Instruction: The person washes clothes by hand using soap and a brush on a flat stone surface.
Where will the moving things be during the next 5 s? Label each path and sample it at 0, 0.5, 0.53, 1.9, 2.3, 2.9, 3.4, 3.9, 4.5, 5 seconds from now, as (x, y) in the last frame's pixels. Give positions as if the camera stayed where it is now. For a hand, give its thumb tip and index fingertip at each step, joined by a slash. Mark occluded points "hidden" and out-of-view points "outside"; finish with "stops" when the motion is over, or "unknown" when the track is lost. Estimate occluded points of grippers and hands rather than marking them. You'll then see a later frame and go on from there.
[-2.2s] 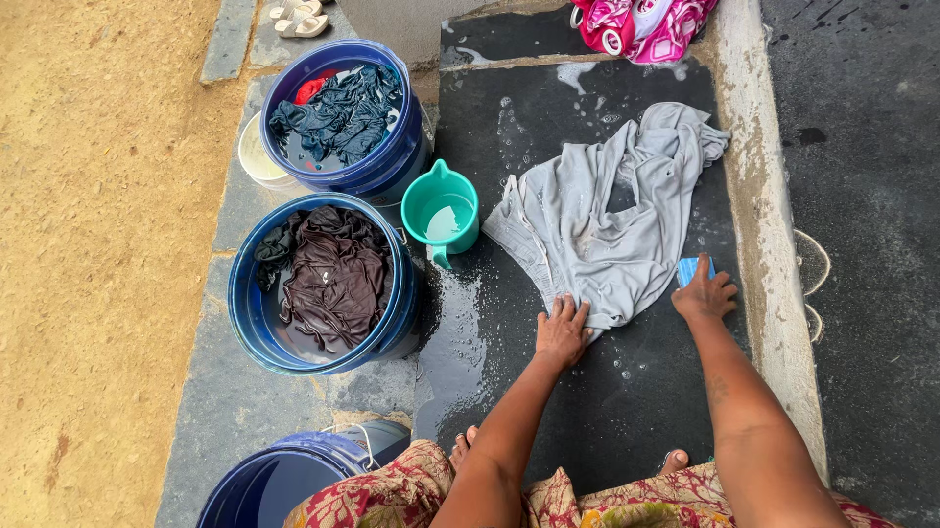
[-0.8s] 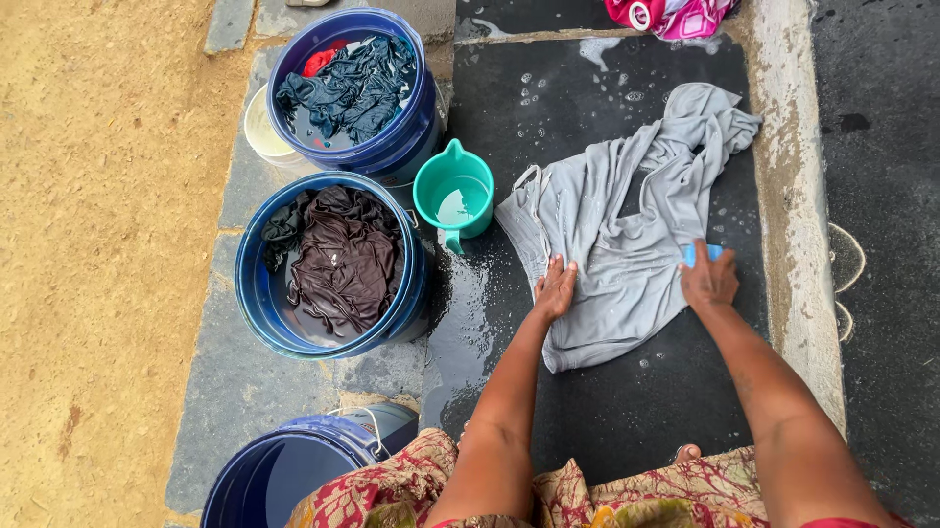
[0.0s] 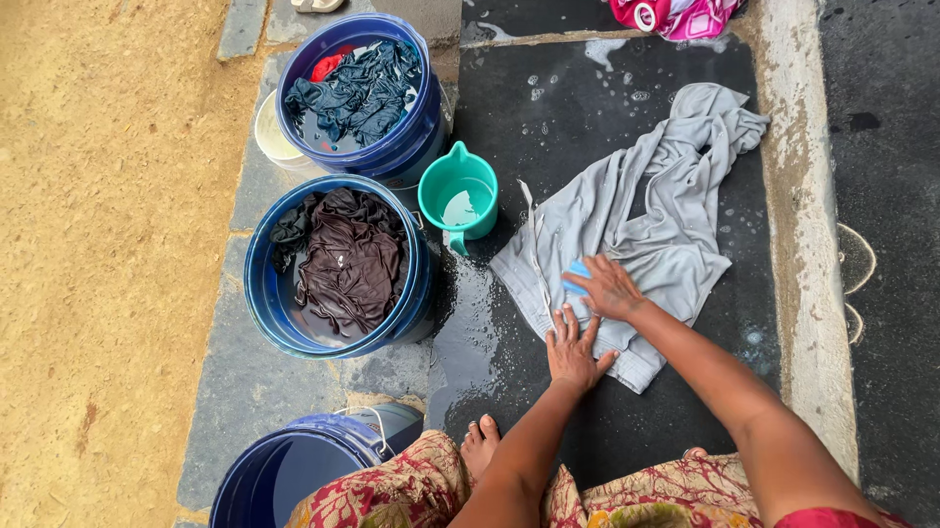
light grey drawstring pants: (624, 249) (623, 255) (623, 256) (620, 254) (619, 252) (622, 259) (630, 257) (644, 261) (643, 266) (646, 270)
blue soap bar: (582, 277) (633, 261) (644, 254) (616, 273) (622, 276) (573, 297) (511, 314) (549, 261) (566, 262) (539, 292)
left hand: (617, 355)/(595, 309) (611, 340)/(584, 318) (608, 337)/(584, 320) (588, 329)/(590, 310) (588, 332)/(590, 311) (595, 347)/(593, 323) (602, 360)/(604, 332) (597, 359)/(599, 333) (570, 320)/(572, 315) (571, 347)/(569, 324)
right hand: (585, 289)/(575, 258) (624, 281)/(619, 252) (629, 276)/(628, 245) (616, 298)/(598, 267) (627, 299)/(600, 273) (583, 308)/(563, 280) (524, 321)/(495, 315) (544, 288)/(524, 267) (560, 284)/(556, 251) (552, 308)/(528, 288)

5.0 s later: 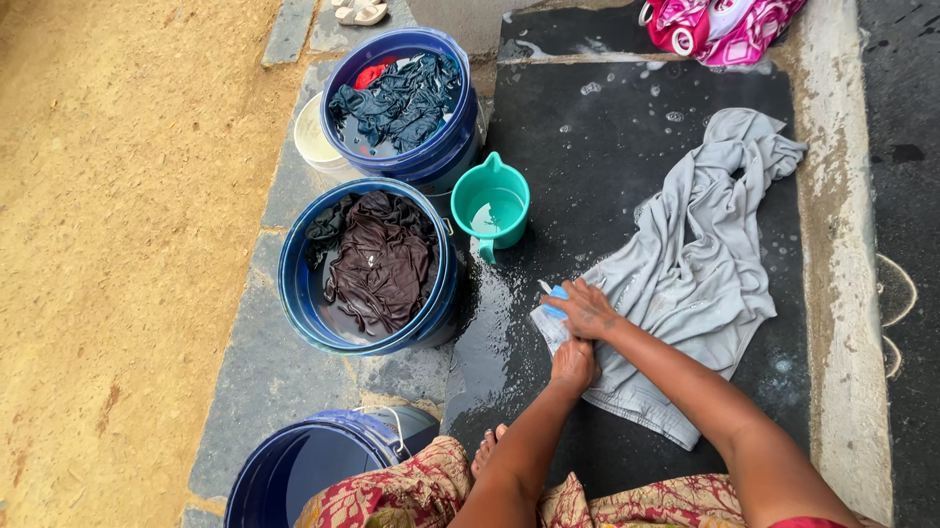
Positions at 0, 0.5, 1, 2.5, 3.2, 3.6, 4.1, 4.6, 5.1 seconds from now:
light grey drawstring pants: (668, 286) (666, 281) (645, 288) (633, 287) (639, 286) (639, 286) (634, 281) (628, 293) (617, 302)
blue soap bar: (558, 302) (613, 274) (677, 279) (647, 293) (656, 284) (655, 285) (641, 289) (688, 267) (649, 291)
left hand: (589, 359)/(587, 337) (576, 331)/(569, 313) (586, 313)/(572, 280) (578, 298)/(559, 271) (574, 314)/(561, 278) (572, 313)/(560, 277) (617, 282)/(601, 254) (605, 333)/(610, 331) (597, 298)/(592, 283)
right hand: (571, 320)/(547, 297) (616, 298)/(600, 268) (668, 299)/(667, 265) (637, 314)/(631, 283) (638, 300)/(643, 271) (637, 302)/(649, 270) (629, 309)/(641, 278) (678, 269)/(698, 243) (636, 310)/(643, 275)

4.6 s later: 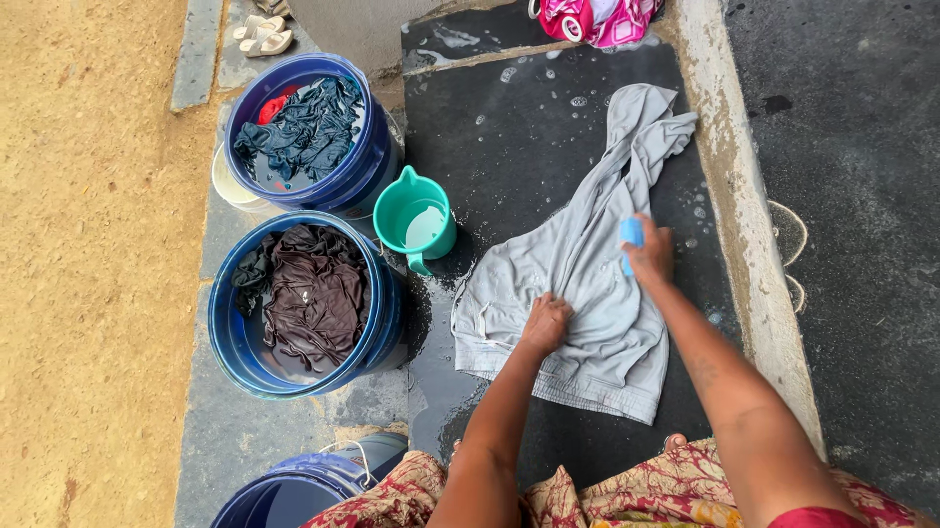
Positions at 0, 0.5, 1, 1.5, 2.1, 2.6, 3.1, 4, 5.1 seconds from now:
light grey drawstring pants: (580, 276) (570, 287) (561, 289) (544, 289) (546, 295) (545, 301) (544, 301) (533, 305) (534, 305)
blue soap bar: (632, 242) (598, 271) (619, 253) (572, 258) (560, 283) (593, 300) (603, 260) (607, 277) (631, 256)
left hand: (564, 319)/(569, 315) (551, 286)/(544, 271) (586, 335)/(591, 324) (576, 325)/(572, 321) (583, 349)/(530, 291) (609, 313)/(580, 285) (600, 329)/(604, 321) (582, 343)/(576, 333) (578, 332)/(583, 303)
right hand: (623, 246)/(637, 217) (590, 291)/(591, 256) (615, 265)/(626, 232) (573, 278)/(563, 246) (575, 299)/(550, 277) (593, 314)/(585, 280) (599, 256)/(613, 225) (599, 271)/(613, 235) (623, 258)/(616, 224)

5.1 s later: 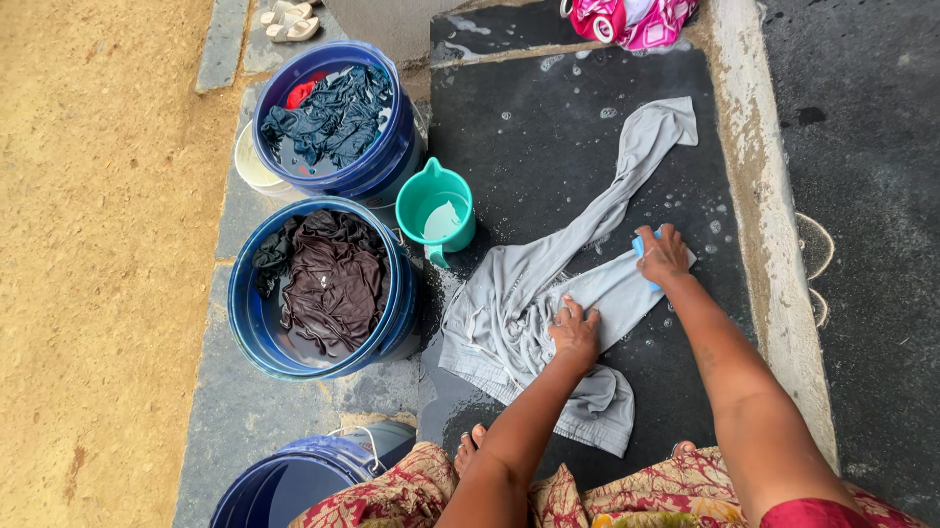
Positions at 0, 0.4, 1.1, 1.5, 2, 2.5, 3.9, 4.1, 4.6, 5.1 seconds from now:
light grey drawstring pants: (543, 305) (551, 307) (553, 315) (572, 311) (558, 307) (564, 312) (564, 326) (565, 330) (563, 335) (557, 340)
blue soap bar: (648, 260) (649, 319) (649, 319) (649, 319) (671, 304) (551, 292) (606, 255) (584, 266) (599, 263) (648, 247)
left hand: (586, 334)/(592, 306) (545, 285)/(546, 276) (573, 303)/(571, 300) (564, 294)/(569, 276) (518, 267)/(511, 258) (570, 337)/(572, 333) (568, 306)/(570, 307) (561, 319)/(559, 315) (560, 323)/(553, 321) (598, 320)/(596, 291)
right hand: (635, 262)/(629, 228) (628, 281)/(635, 258) (624, 196)/(627, 190) (677, 278)/(705, 268) (655, 308)/(697, 274) (559, 304)/(536, 285) (597, 270)/(607, 235) (587, 287)/(573, 260) (603, 284)/(587, 258) (630, 272)/(632, 239)

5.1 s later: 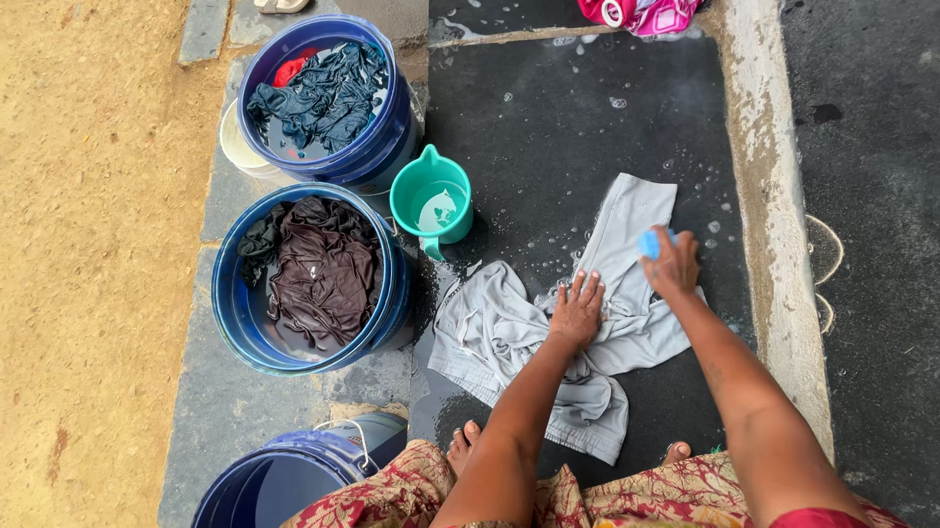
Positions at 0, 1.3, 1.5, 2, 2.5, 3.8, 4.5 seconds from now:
light grey drawstring pants: (558, 334) (543, 346) (543, 344) (550, 341) (566, 352) (572, 309) (595, 316)
blue soap bar: (654, 243) (585, 241) (582, 228) (611, 271) (753, 329) stops
left hand: (600, 316)/(599, 286) (597, 322)/(602, 314) (596, 320)/(604, 312) (599, 321)/(603, 309) (539, 307)/(498, 292) (551, 235)/(550, 257) (592, 266)/(582, 258)
right hand: (634, 268)/(637, 233) (588, 263)/(565, 241) (589, 243)/(590, 211) (623, 282)/(618, 248) (658, 292)/(689, 268) (595, 262)/(593, 267) (616, 270)/(627, 260)

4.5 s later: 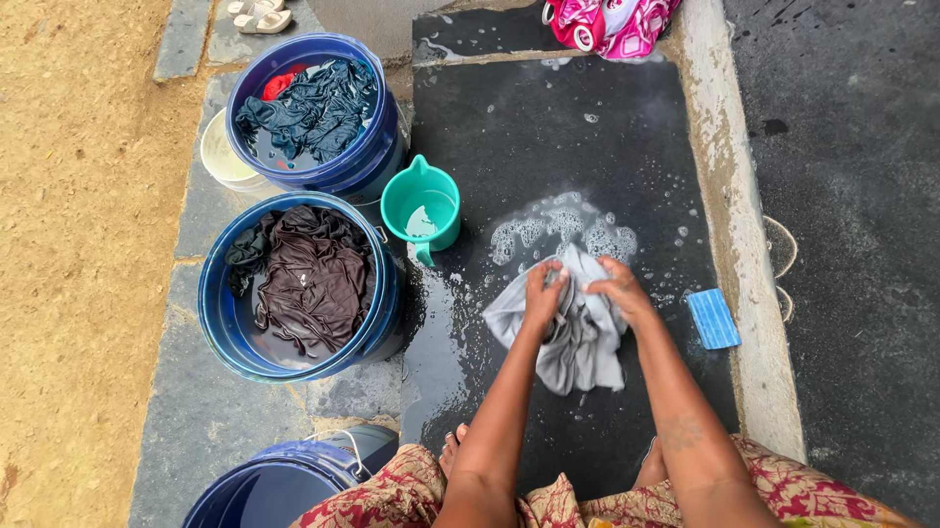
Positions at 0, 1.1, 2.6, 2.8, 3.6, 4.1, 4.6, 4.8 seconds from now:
light grey drawstring pants: (570, 320) (578, 267) (600, 54) stops
dark maroon shirt with white print: (313, 286) (313, 286) (313, 286) (314, 287) (382, 299) (481, 304) (537, 307) (555, 305)
left hand: (566, 272)/(556, 265) (572, 259)/(561, 241) (381, 266)/(350, 253) (374, 263)/(358, 254) (466, 244)/(480, 258) (431, 275)/(416, 259) (504, 320)/(464, 292) (509, 321)/(478, 307)
right hand: (588, 276)/(597, 267) (599, 264)/(591, 262) (512, 333)/(513, 295) (488, 316)/(485, 290) (506, 237)/(479, 243) (563, 279)/(541, 260) (599, 274)/(602, 250) (560, 309)/(568, 278)

